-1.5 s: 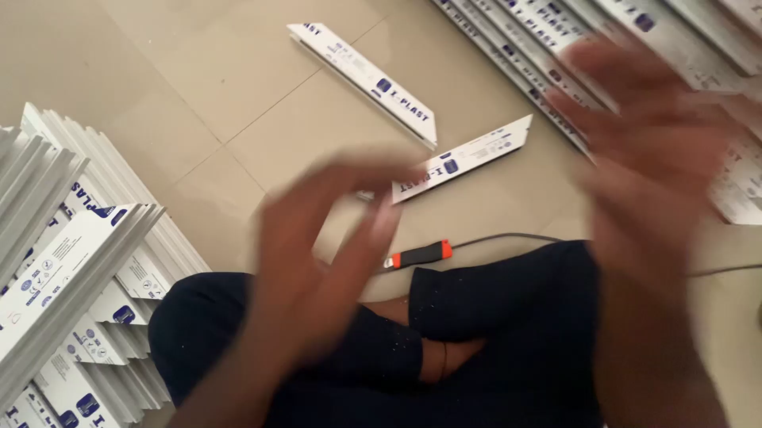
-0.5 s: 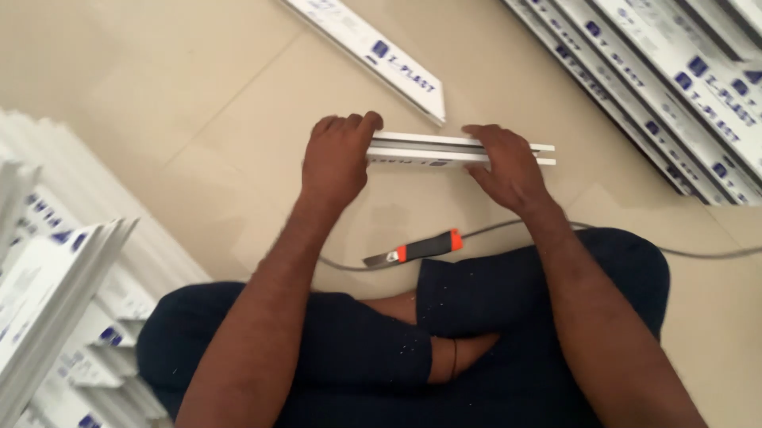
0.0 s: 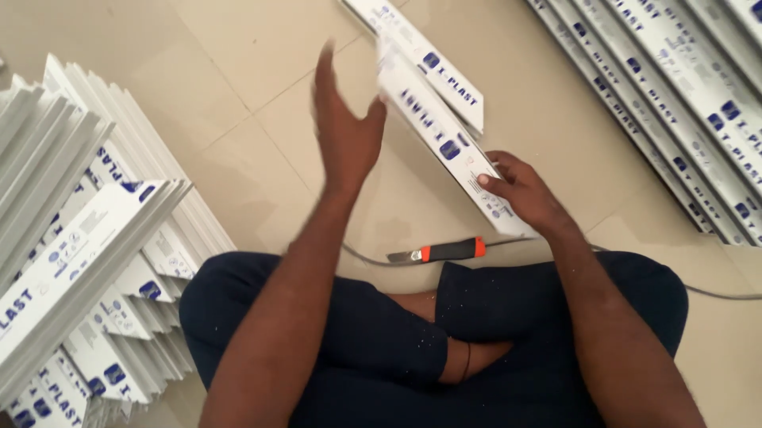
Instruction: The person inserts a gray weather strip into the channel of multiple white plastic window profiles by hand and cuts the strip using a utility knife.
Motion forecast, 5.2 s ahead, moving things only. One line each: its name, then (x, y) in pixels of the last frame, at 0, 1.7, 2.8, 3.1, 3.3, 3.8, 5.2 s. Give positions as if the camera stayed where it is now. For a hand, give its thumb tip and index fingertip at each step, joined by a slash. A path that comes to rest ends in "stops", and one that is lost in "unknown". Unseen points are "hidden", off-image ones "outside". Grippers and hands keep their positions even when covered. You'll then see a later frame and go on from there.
white plastic window profile: (450, 145) (474, 46) (522, 78) stops
white plastic window profile: (423, 57) (451, 77) (507, 92) stops
white plastic window profile: (71, 267) (71, 267) (71, 267) (71, 267) (67, 296) (139, 231) (353, 131)
gray weather strip: (506, 241) (506, 241) (493, 266) (490, 273) (417, 258) (415, 232) (518, 255)
left hand: (384, 110)/(345, 73) (366, 293)/(360, 252) (427, 373)/(403, 322) (98, 336)/(2, 332) (90, 339)/(11, 324) (202, 246)/(145, 212) (358, 107)/(348, 101)
right hand: (476, 178)/(475, 163) (455, 138)/(466, 100) (550, 198)/(548, 199) (450, 243)/(455, 245) (445, 250)/(450, 253) (445, 233)/(443, 223) (447, 225)/(453, 224)

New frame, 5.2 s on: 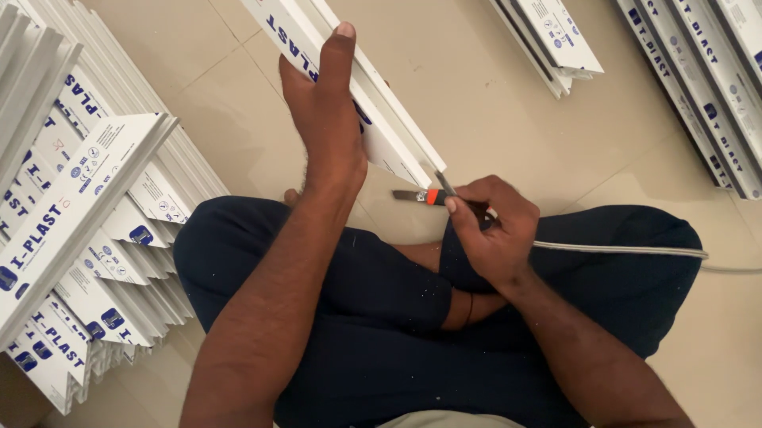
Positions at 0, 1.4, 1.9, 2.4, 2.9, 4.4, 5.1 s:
white plastic window profile: (339, 71) (418, 95) (439, 98) (436, 108) (427, 98) (445, 70) (481, 115)
orange and black utility knife: (443, 197) (443, 197) (443, 197) (443, 197) (443, 197) (433, 179) (608, 94)
gray weather strip: (536, 244) (490, 279) (522, 285) (516, 271) (474, 242) (454, 270) (499, 243)
left hand: (344, 38)/(334, 29) (435, 80)/(420, 78) (447, 90)/(439, 88) (446, 108)/(432, 106) (424, 146)/(401, 92) (446, 100)/(439, 65) (431, 162)/(448, 115)
right hand: (451, 197)/(458, 195) (442, 161)/(434, 126) (445, 158)/(456, 118) (452, 136)/(470, 84) (495, 109)/(509, 70) (451, 199)/(441, 173) (613, 97)/(602, 78)

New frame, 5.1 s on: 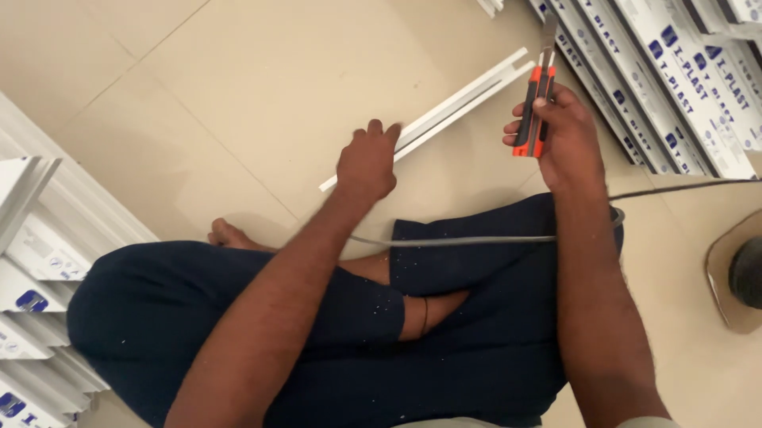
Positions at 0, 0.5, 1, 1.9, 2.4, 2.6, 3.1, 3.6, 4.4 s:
white plastic window profile: (429, 122) (456, 92) (456, 92) (462, 95) (462, 91) (460, 96) (420, 42) (247, 51) (269, 66)
orange and black utility knife: (537, 97) (427, 145) (361, 162) (443, 168) stops
gray weather strip: (458, 240) (401, 208) (379, 216) (415, 202) (415, 202) (415, 202) (415, 202) (434, 201) (361, 154)
left hand: (388, 169)/(400, 123) (348, 142)/(337, 124) (330, 141)/(331, 146) (376, 127)/(386, 110) (384, 117)/(403, 82) (395, 114)/(401, 64) (405, 119)/(369, 70) (238, 20)/(268, 46) (249, 44)/(283, 43)
right hand: (542, 100)/(530, 84) (440, 154)/(437, 117) (389, 166)/(366, 142) (416, 128)/(409, 114) (414, 122)/(433, 109) (431, 118)/(449, 83) (468, 54)/(463, 36) (339, 165)/(336, 156) (359, 166)/(361, 162)

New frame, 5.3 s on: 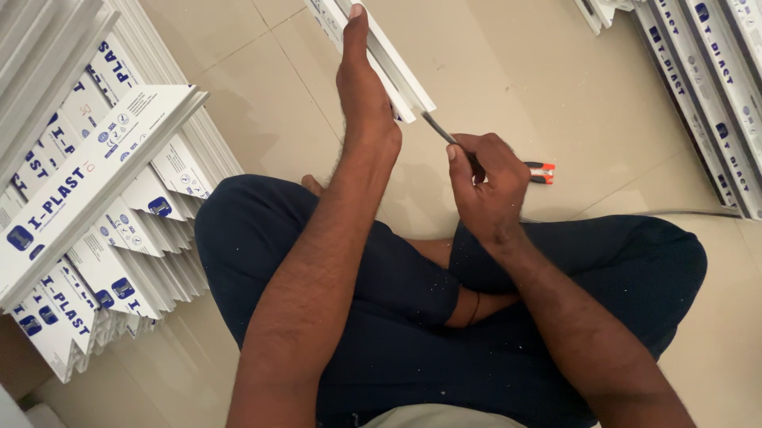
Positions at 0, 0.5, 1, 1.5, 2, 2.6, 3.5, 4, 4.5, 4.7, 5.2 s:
white plastic window profile: (367, 45) (366, 44) (378, 50) (388, 50) (403, 49) (490, 74) (517, 97) (515, 86) (502, 106) stops
gray weather strip: (443, 133) (448, 132) (445, 128) (447, 125) (443, 135) (424, 213) (424, 219) (423, 212) (429, 228) (435, 219) (434, 219)
left hand: (360, 17)/(380, 18) (356, 16)/(384, 26) (371, 24)/(391, 32) (381, 23)/(388, 36) (413, 23)/(396, 39) (489, 83)/(461, 100) (495, 108)/(476, 126) (481, 109)/(471, 129) (475, 108)/(460, 138) (472, 108)/(460, 138) (474, 110)/(456, 143)
right hand: (452, 145)/(454, 140) (451, 143)/(454, 132) (445, 135)/(450, 133) (448, 131)/(452, 130) (443, 149)/(445, 152) (459, 192)/(444, 178) (466, 180)/(475, 162) (461, 172)/(476, 151) (458, 169)/(478, 144) (460, 167)/(492, 134) (455, 168)/(500, 123)

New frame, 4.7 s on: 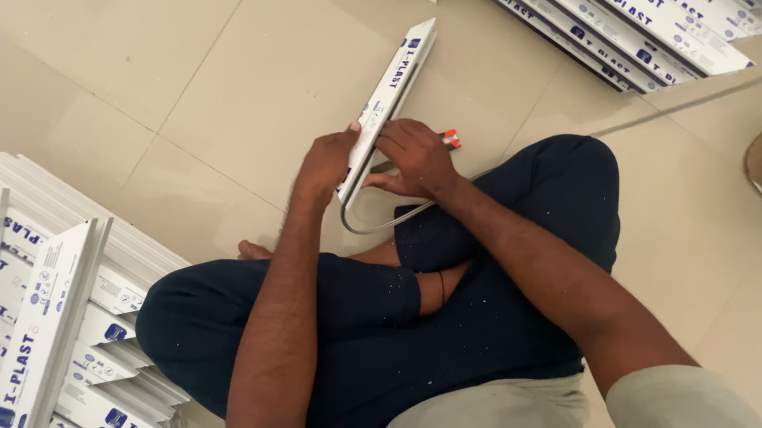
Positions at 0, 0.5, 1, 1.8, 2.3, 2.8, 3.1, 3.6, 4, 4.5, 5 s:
white plastic window profile: (386, 107) (389, 106) (392, 101) (398, 91) (393, 92) (398, 93) (417, 90) (443, 82) stops
orange and black utility knife: (441, 141) (441, 141) (441, 141) (441, 141) (441, 141) (441, 141) (441, 141) (409, 166) (381, 149) (303, 175) (299, 171)
gray weather strip: (375, 228) (375, 230) (382, 228) (406, 214) (401, 212) (387, 209) (357, 192) (338, 195) (353, 215) (343, 233) (339, 233)
left hand: (354, 124)/(363, 150) (356, 125)/(362, 156) (353, 134)/(348, 143) (342, 122)/(352, 133) (344, 127)/(352, 132) (345, 129)/(354, 137) (310, 132)/(335, 138) (316, 143)/(313, 137) (313, 145)/(301, 138) (304, 144)/(307, 143) (306, 145)/(308, 146)
right hand: (360, 181)/(373, 141) (359, 182)/(377, 128) (394, 151)/(400, 116) (394, 134)/(393, 121) (385, 135)/(389, 122) (387, 142)/(392, 113) (387, 130)/(387, 99) (437, 145)/(425, 136) (406, 155)/(416, 135) (339, 168)/(325, 152) (336, 161)/(317, 150)

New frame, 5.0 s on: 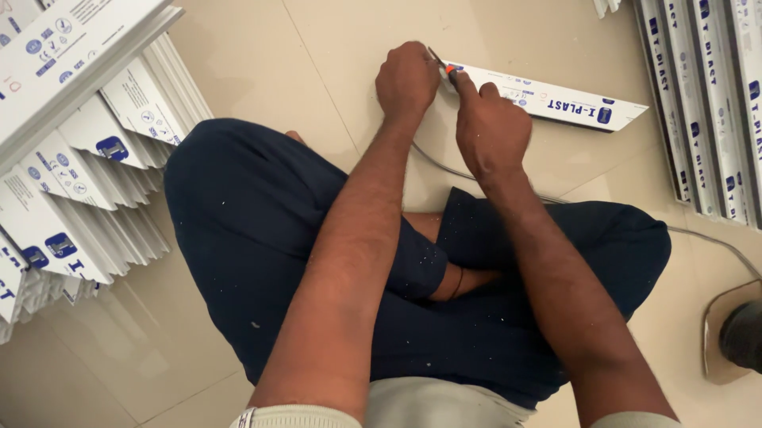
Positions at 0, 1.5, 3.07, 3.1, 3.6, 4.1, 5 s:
white plastic window profile: (542, 100) (559, 103) (549, 42) (546, 35) (571, 9) (589, 6) outside
orange and black utility knife: (458, 78) (497, 146) stops
gray weather strip: (438, 164) (440, 160) (440, 160) (440, 160) (440, 160) (440, 160) (375, 108)
left hand: (429, 63)/(426, 65) (483, 76)/(499, 68) (549, 13)/outside outside outside outside (371, 97)/(340, 31)
right hand: (471, 98)/(463, 73) (534, 103)/(537, 96) (563, 95)/(606, 55) (560, 95)/(600, 56) (560, 76)/(611, 43) (466, 85)/(483, 56) (382, 134)/(388, 123)

